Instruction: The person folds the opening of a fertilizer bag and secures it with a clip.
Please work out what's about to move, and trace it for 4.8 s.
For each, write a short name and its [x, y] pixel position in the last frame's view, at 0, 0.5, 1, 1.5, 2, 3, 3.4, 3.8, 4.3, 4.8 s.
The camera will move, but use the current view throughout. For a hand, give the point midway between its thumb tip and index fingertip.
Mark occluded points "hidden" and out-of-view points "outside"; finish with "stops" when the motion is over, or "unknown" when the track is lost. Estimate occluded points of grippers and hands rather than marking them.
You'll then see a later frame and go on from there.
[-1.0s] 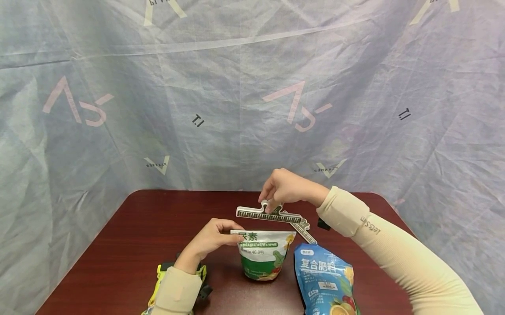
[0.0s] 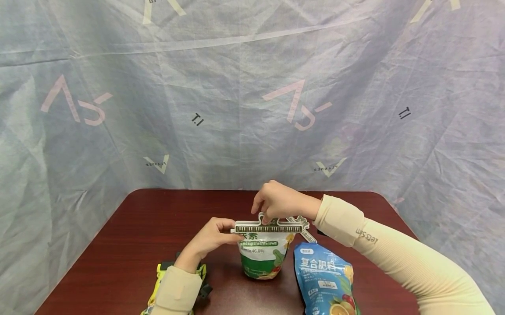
right hand: [258, 219] [255, 221] [255, 226] [254, 227] [251, 228] [253, 228] [253, 224] [264, 222] [283, 231] [289, 238]

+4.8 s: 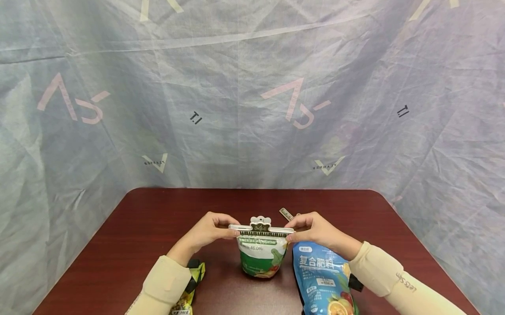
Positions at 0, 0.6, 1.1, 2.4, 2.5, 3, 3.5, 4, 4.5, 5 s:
green and white fertilizer bag: [262, 254] [262, 254] [262, 254] [256, 259] [255, 260] [252, 265] [250, 270] [248, 274] [248, 277] [247, 279]
piano-key patterned clip: [261, 229] [261, 230] [261, 229] [254, 229] [253, 229] [251, 229] [248, 230] [247, 233] [247, 236] [247, 241]
left hand: [240, 233] [240, 233] [240, 232] [235, 232] [234, 232] [233, 233] [231, 235] [231, 238] [231, 241] [232, 243]
right hand: [288, 236] [287, 236] [286, 235] [280, 233] [279, 233] [277, 233] [273, 235] [270, 237] [269, 242] [268, 245]

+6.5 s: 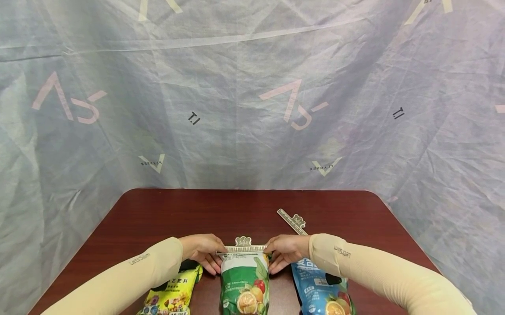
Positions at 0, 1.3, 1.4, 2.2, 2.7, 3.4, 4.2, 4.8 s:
piano-key patterned clip: [244, 247] [245, 249] [245, 249] [262, 249] stops
left hand: [229, 254] [230, 257] [231, 256] [237, 234] [256, 225] [282, 231] [299, 246] [300, 246]
right hand: [264, 252] [265, 252] [266, 250] [276, 238] [292, 223] [316, 223] [330, 242] [329, 248]

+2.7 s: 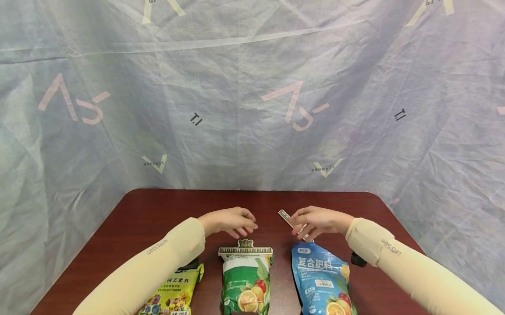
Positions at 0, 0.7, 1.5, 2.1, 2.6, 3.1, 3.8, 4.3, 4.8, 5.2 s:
blue fertilizer bag: [321, 281] [321, 281] [321, 281] [321, 280] [320, 279] [321, 278] [320, 279] [322, 277] [322, 273] [322, 270]
left hand: [257, 225] [283, 231] [300, 246] [301, 247] [302, 245] [303, 247] [303, 250] [303, 247] [301, 238] [299, 232]
right hand: [293, 224] [317, 223] [331, 243] [330, 249] [329, 251] [329, 252] [330, 259] [333, 257] [334, 249] [334, 243]

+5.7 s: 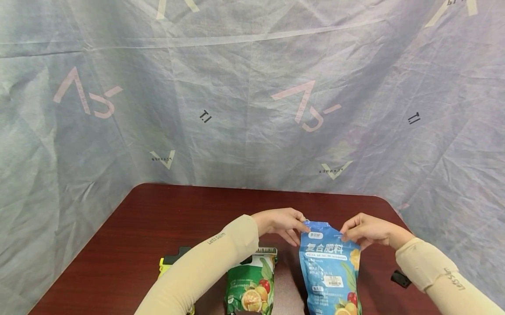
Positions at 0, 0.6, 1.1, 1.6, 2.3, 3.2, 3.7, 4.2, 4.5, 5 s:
blue fertilizer bag: [331, 270] [331, 266] [330, 261] [330, 254] stops
left hand: [310, 232] [311, 226] [312, 221] [313, 220] [314, 220] [323, 218] [324, 230] [318, 232] stops
right hand: [343, 241] [347, 235] [350, 231] stops

